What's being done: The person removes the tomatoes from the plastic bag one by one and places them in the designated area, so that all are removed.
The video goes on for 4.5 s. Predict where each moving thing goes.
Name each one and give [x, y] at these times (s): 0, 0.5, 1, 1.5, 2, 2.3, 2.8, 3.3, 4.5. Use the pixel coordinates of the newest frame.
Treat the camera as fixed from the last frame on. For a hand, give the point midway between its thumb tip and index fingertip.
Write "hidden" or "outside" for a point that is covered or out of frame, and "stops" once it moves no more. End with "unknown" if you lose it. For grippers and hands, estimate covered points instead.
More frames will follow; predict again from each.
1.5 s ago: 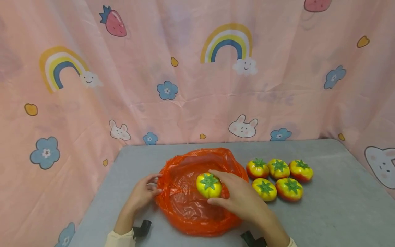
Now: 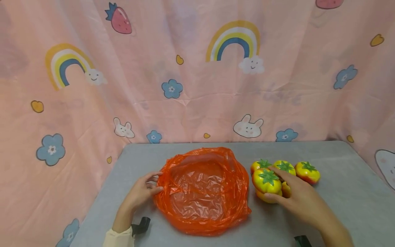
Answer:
yellow-red tomato with green top: [267, 181] [291, 176] [309, 176] [325, 183] [326, 192] [326, 193] [323, 196] stops
right hand: [270, 180] [295, 174] [313, 173] [328, 181] [327, 189] [328, 193] [324, 195] stops

